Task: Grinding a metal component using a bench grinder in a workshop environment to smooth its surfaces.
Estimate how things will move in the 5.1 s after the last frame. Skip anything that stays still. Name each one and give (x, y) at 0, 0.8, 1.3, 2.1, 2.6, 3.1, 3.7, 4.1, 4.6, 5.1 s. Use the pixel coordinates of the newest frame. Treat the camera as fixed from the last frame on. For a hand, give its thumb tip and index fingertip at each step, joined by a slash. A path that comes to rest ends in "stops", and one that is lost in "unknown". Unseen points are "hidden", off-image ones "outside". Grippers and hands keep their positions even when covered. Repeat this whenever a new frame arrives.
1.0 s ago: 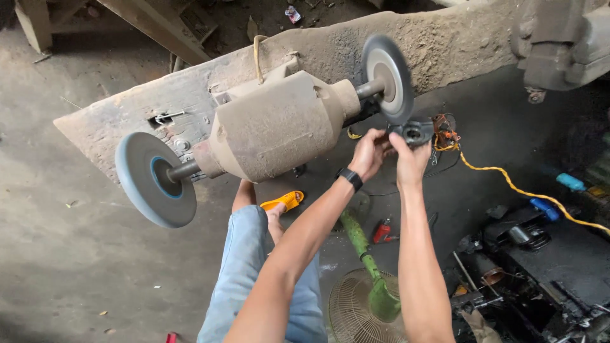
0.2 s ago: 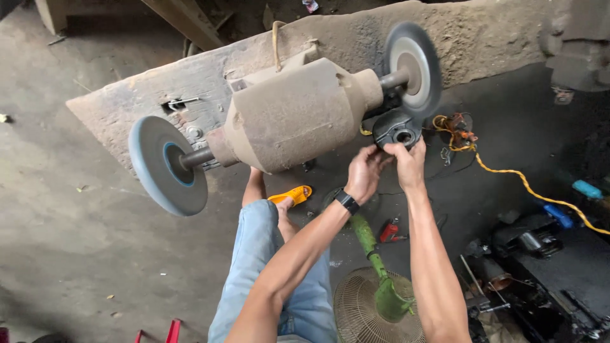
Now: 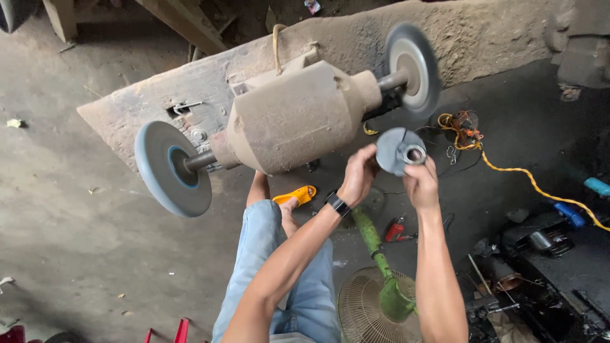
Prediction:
round metal crankshaft half with pin hole: (399, 152) (399, 129) (402, 127) (386, 137) (417, 132) (364, 155) (298, 207) (251, 225) (195, 248) (219, 247)
dark metal crankshaft half with shaft: (312, 165) (312, 165) (312, 165) (312, 165) (312, 165) (312, 165) (312, 165) (312, 165) (312, 165) (318, 185)
left hand: (375, 147)/(382, 150) (383, 138)/(384, 139) (396, 131)/(386, 129) (393, 160)/(378, 142) (421, 153)/(412, 130) (359, 154)/(364, 161) (297, 205)/(301, 209) (262, 228)/(264, 219) (194, 247)/(195, 251) (219, 246)/(219, 250)
right hand: (400, 162)/(402, 149) (386, 144)/(397, 127) (431, 117)/(409, 114) (388, 145)/(391, 137) (432, 126)/(427, 122) (383, 176)/(384, 168) (289, 221)/(288, 225) (241, 185)/(238, 194) (316, 183)/(310, 186) (310, 184)/(305, 196)

